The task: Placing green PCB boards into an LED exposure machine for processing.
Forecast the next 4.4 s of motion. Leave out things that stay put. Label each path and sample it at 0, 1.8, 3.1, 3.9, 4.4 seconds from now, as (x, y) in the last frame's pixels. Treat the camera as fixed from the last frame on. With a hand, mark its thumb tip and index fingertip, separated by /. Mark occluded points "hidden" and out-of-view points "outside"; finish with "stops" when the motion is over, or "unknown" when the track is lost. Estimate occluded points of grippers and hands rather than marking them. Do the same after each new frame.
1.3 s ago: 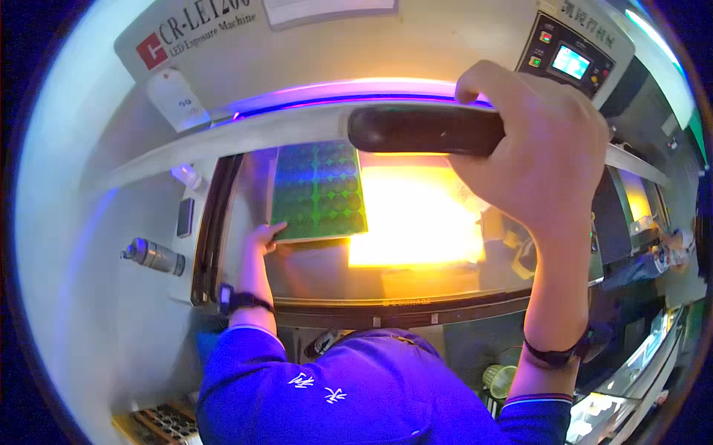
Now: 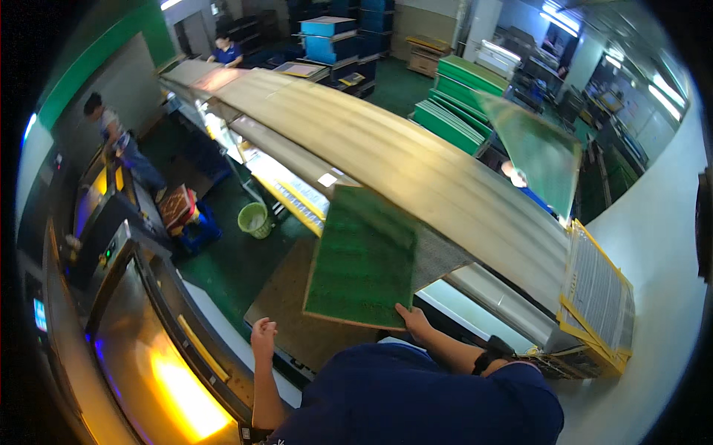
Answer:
green PCB with stripes: (362, 258) (190, 401) outside outside outside
clear framed exposure lid with black handle: (65, 334) (65, 334) outside (198, 430) (191, 423)
left hand: (271, 323)/(268, 319) (248, 439)/(249, 437) (245, 420)/(237, 433) (239, 431)/(231, 440) (244, 436)/outside
right hand: (396, 305)/(392, 310) (333, 376)/(341, 371) (113, 379)/(105, 382) (234, 347)/(228, 337) (227, 352)/(221, 354)

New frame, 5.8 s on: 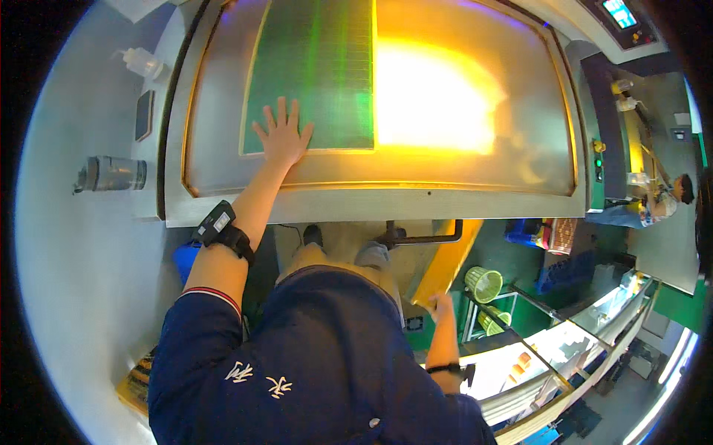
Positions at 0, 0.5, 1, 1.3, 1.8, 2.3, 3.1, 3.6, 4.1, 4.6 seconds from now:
yellow squeegee: (448, 261) (519, 274) (330, 176) (313, 109) (316, 5) (309, 17) (333, 196) (348, 50) outside (348, 62)
left hand: (302, 123)/(287, 101) (297, 136)/(284, 107) (270, 195)/(273, 160) (255, 121)/(275, 94) (268, 11)/outside (262, 28)/(279, 10) (271, 220)/(286, 183) (288, 59)/(309, 40) outside (299, 71)/(306, 49)
right hand: (433, 295)/(434, 288) (486, 322)/(492, 309) (387, 185)/(372, 168) (374, 110)/(355, 90) (367, 8)/outside (362, 22)/(346, 8) (390, 205)/(379, 182) (412, 62)/(388, 43) (400, 9)/outside (406, 74)/(389, 63)

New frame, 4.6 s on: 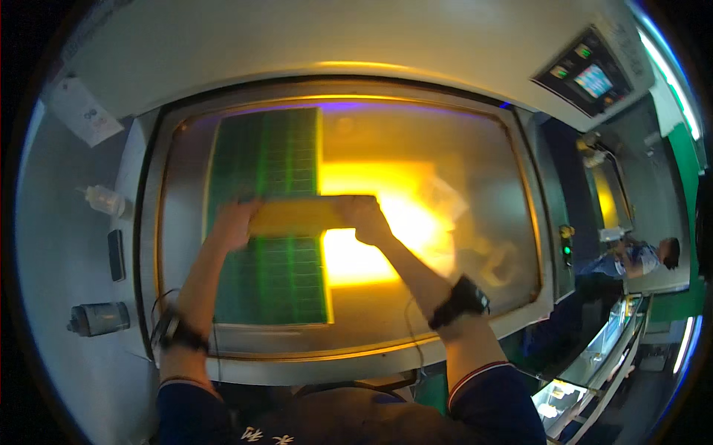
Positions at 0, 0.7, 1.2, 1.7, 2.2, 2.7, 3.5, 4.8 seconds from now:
yellow squeegee: (303, 215) (375, 325) (397, 315) (380, 337) (283, 176) (329, 110) (321, 276) (406, 312)
left hand: (257, 230)/(261, 204) (314, 364)/(326, 335) (342, 353)/(350, 322) (327, 360)/(335, 332) (221, 199)/(234, 176) (274, 117)/(282, 108) (268, 310)/(273, 283) (322, 396)/(323, 395)
right hand: (362, 220)/(345, 208) (502, 280)/(507, 266) (556, 262)/(575, 257) (549, 265)/(549, 256) (453, 413)/(448, 416) (431, 429)/(433, 430) (373, 280)/(357, 261) (378, 315)/(375, 296)

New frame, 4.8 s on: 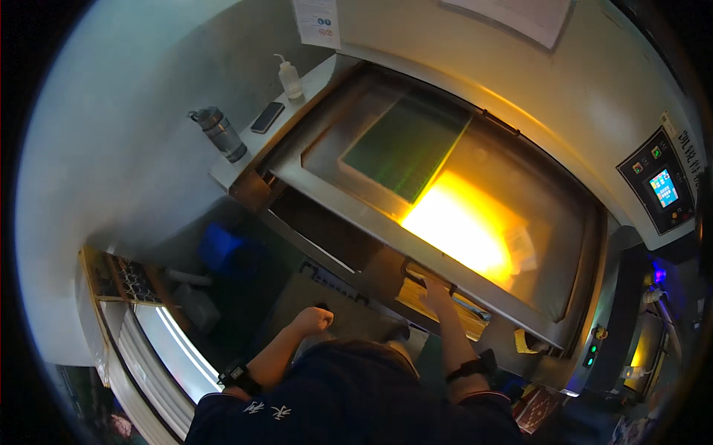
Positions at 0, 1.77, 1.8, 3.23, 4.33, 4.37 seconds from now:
large green PCB: (407, 148) (353, 205) (353, 205) (300, 436) (218, 442) (218, 442)
clear framed exposure lid with black handle: (451, 200) (601, 145) (605, 149) outside stops
left hand: (328, 325)/(328, 326) (319, 199)/(300, 186) (319, 200)/(301, 187) (322, 334)/(334, 340) (280, 360)/(275, 361) (282, 357)/(276, 359)
right hand: (420, 294)/(428, 279) (547, 199)/(552, 189) (547, 202)/(551, 192) (281, 416)/(286, 408) (215, 413)/(225, 419) (208, 413)/(217, 422)

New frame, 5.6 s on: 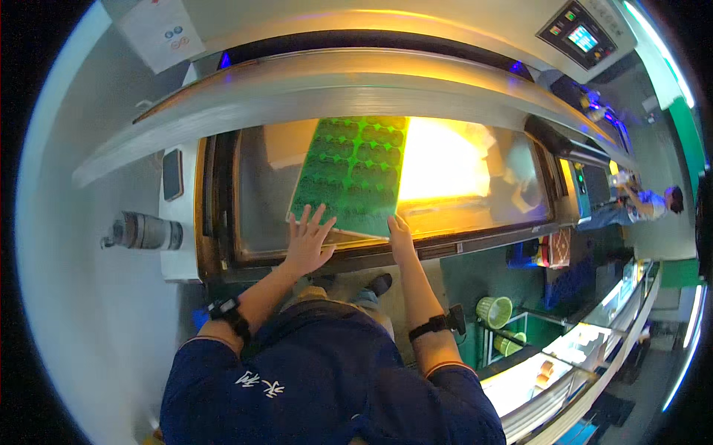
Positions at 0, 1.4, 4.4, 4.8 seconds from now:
green PCB with round pattern: (351, 172) (332, 123) stops
clear framed exposure lid with black handle: (362, 83) (383, 146) (470, 169) (470, 169)
left hand: (335, 244)/(333, 219) (362, 196)/(352, 177) (387, 283)/(384, 277) (363, 296)/(360, 288)
right hand: (390, 218)/(388, 215) (431, 282)/(441, 276) unknown

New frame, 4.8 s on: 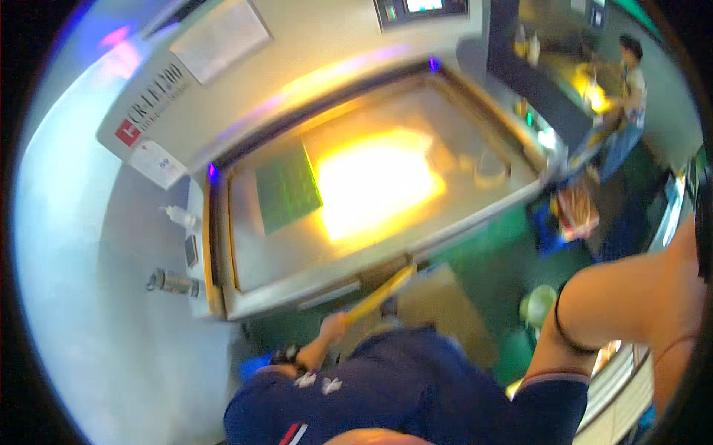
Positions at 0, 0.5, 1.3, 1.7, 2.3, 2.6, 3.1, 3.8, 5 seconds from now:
yellow squeegee: (377, 296) (397, 311) (411, 307) (377, 280) (294, 206) (279, 169) (311, 247) (299, 157) (367, 236)
left hand: (349, 326)/(347, 320) (354, 342)/(353, 333) (366, 335)/(364, 325) (326, 308)/(327, 292) (267, 228)/(272, 212) (256, 192)/(259, 179) (286, 271)/(292, 260) (272, 173)/(276, 160) (341, 268)/(336, 253)

